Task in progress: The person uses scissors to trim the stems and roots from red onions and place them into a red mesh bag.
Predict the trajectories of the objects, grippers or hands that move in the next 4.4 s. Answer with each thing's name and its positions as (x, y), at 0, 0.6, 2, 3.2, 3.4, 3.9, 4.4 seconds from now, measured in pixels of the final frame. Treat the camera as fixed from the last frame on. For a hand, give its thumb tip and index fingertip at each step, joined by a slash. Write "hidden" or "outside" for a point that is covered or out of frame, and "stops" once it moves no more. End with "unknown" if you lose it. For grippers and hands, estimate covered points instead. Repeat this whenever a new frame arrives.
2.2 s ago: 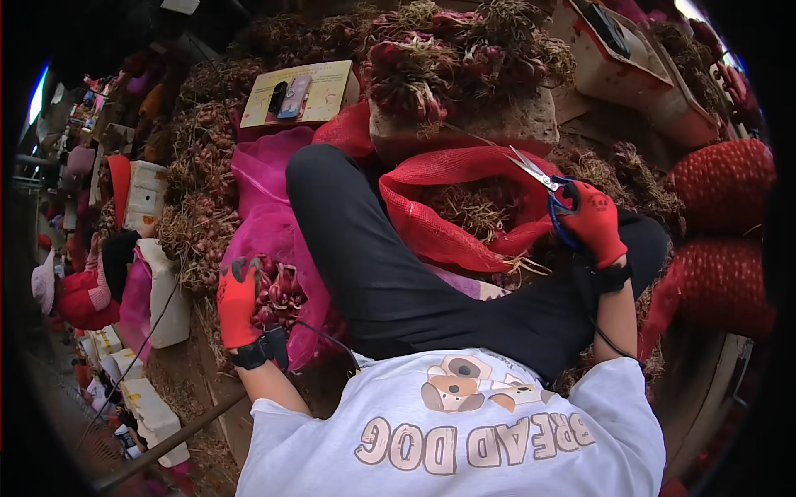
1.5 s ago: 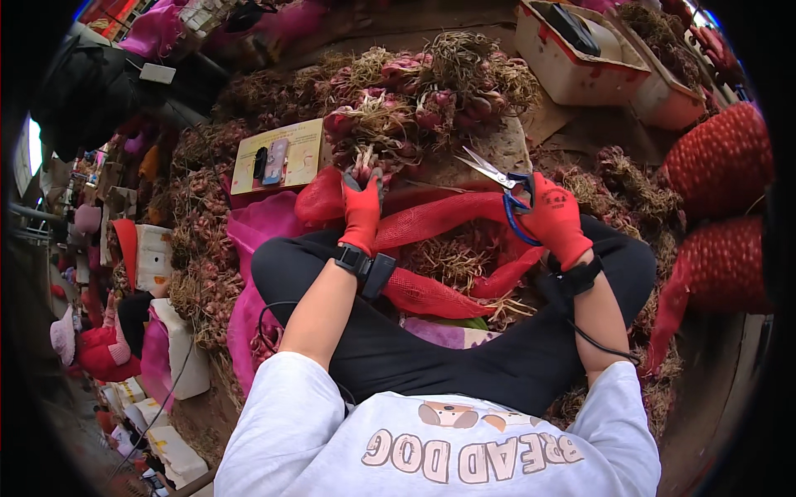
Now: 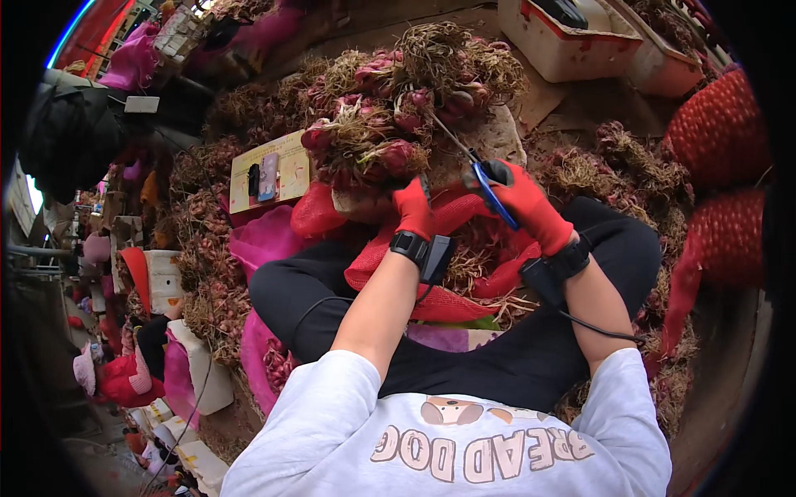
blue-handled scissors: (478, 166) (484, 168) (470, 225) (478, 290) (503, 265) (490, 231) (490, 231)
single red onion: (398, 158) (415, 171) (417, 259) (419, 276) (423, 272) (433, 265) (456, 272)
left hand: (433, 172)/(432, 166) (399, 158)/(406, 163) (417, 271)/(408, 240) (413, 260)/(428, 266) (415, 255)/(438, 262) (445, 268)/(446, 253) (442, 256)/(458, 253)
right hand: (475, 184)/(472, 178) (479, 184)/(479, 182) (461, 254)/(463, 245) (486, 304)/(475, 315) (497, 278)/(486, 288) (473, 254)/(473, 244) (472, 250)/(468, 241)

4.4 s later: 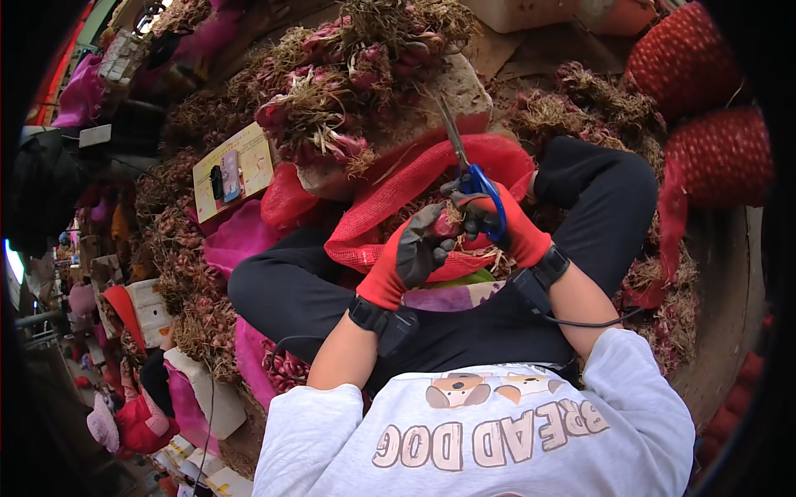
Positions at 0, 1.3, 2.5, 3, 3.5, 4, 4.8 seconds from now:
blue-handled scissors: (471, 173) (481, 229) (484, 227) (479, 232) (487, 231) (487, 231) (495, 227)
single red onion: (444, 222) (427, 206) (416, 197) (411, 201) (417, 203) stops
left hand: (426, 208)/(442, 203) (420, 208)/(428, 193) (429, 216)/(409, 182) (425, 209)/(413, 177) (399, 199)/(411, 170) (420, 203)/(423, 170) (424, 211)/(415, 174)
right hand: (457, 195)/(450, 188) (482, 253)/(493, 237) (479, 254)/(485, 243) (477, 257)/(486, 245) (478, 258)/(496, 232) (483, 260)/(502, 236) (489, 252)/(505, 239)

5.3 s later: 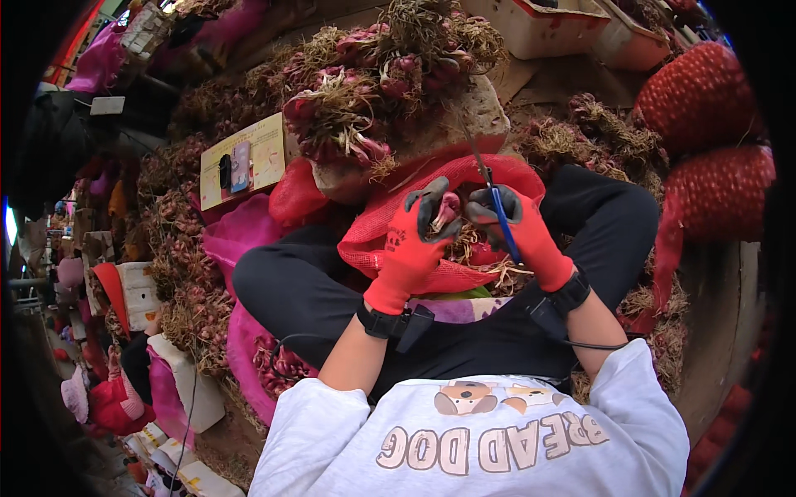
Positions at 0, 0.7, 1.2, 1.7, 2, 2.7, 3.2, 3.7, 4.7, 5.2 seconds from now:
blue-handled scissors: (491, 186) (481, 189) (507, 222) (517, 181) (461, 164) (463, 174) (475, 173) (470, 173) (483, 168) (478, 169)
single red onion: (448, 207) (418, 201) (427, 208) (439, 200) (443, 202) (440, 212) (445, 200) (450, 206) (424, 194) (423, 215)
left hand: (453, 227)/(445, 185) (397, 184)/(417, 183) (412, 194)/(434, 198) (418, 192)/(440, 195) (434, 209)/(445, 188) (431, 201)/(447, 202) (445, 212)/(444, 183) (443, 214)/(447, 193) (405, 185)/(416, 172) (410, 188)/(443, 190)
right hand: (472, 215)/(474, 202) (479, 221)/(481, 199) (531, 249)/(528, 211) (507, 216)/(502, 200) (457, 198)/(451, 185) (453, 210)/(448, 188) (463, 198)/(461, 184) (463, 210)/(455, 194) (473, 190)/(470, 186) (464, 201)/(463, 179)

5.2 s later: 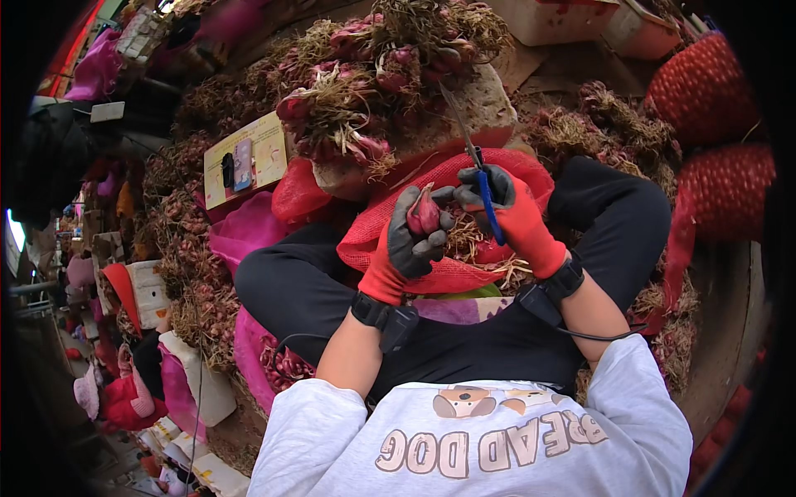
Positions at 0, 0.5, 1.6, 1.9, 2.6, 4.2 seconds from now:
blue-handled scissors: (480, 168) (459, 173) (468, 176) (467, 164) (490, 165) (509, 171)
single red onion: (424, 215) (441, 222) (404, 186) (442, 200) (444, 219) (424, 196)
left hand: (410, 187)/(444, 189) (424, 195)/(453, 204) (385, 182)/(402, 175) (434, 203)/(441, 192) (426, 198)/(447, 203) (404, 187)/(415, 183)
right hand: (466, 202)/(464, 178) (453, 206)/(457, 185) (471, 199)/(471, 195) (452, 202)/(454, 176) (480, 192)/(476, 177) (507, 207)/(503, 191)

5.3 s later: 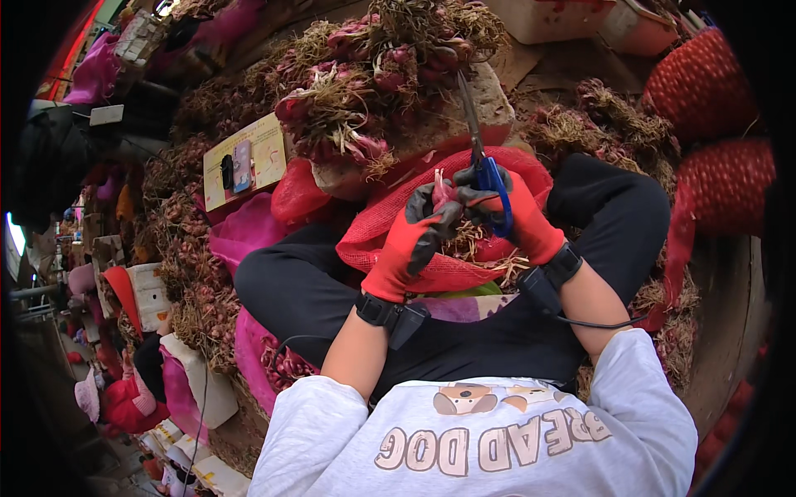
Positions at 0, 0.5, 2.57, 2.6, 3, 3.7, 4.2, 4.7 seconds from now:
blue-handled scissors: (481, 159) (462, 195) (445, 211) (445, 211) (451, 213) (470, 167) (449, 176) (465, 174)
single red onion: (443, 195) (430, 205) (376, 170) (376, 170) (388, 168) (422, 192) (430, 206) (443, 212)
left hand: (443, 207)/(451, 187) (414, 192)/(434, 188) (367, 185)/(364, 167) (369, 186)/(365, 168) (373, 183)/(371, 165) (422, 189)/(423, 184) (427, 201)/(429, 184) (435, 199)/(440, 186)
right hand: (471, 196)/(461, 181) (460, 238)/(452, 220) (454, 240)/(458, 220) (454, 239)/(458, 220) (454, 235)/(456, 229) (447, 200)/(451, 166) (443, 216)/(442, 184) (449, 219)/(451, 204)

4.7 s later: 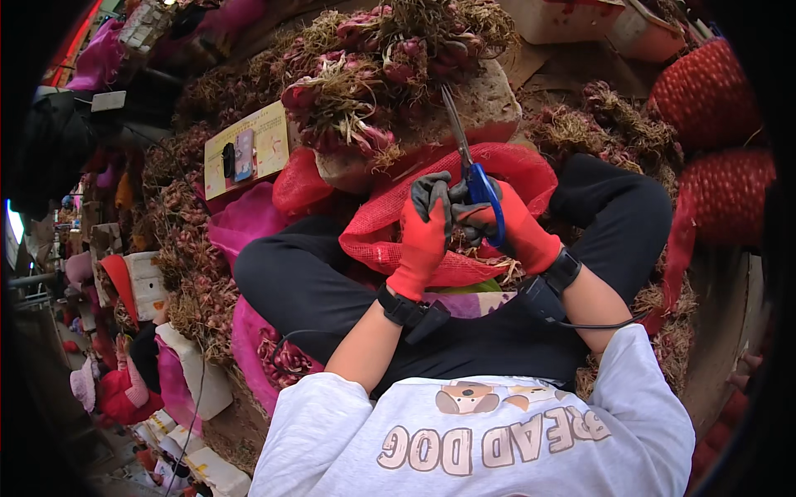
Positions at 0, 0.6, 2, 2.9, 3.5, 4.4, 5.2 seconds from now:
blue-handled scissors: (471, 169) (468, 178) (497, 148) (486, 179) (484, 181) (475, 188) (477, 187)
single red onion: (448, 206) (434, 186) (372, 253) hidden hidden hidden hidden
left hand: (441, 193)/(446, 180) (427, 183)/(431, 177) (356, 263)/(354, 230) (264, 289)/(248, 295) (440, 424)/(420, 430) (402, 424)/(386, 427) (382, 400)/(372, 396)
right hand: (454, 214)/(456, 199) (460, 212)/(460, 199) (508, 185)/(517, 160) (497, 203)/(503, 183) (495, 203)/(499, 185) (489, 210)/(495, 192) (493, 210)/(498, 192)

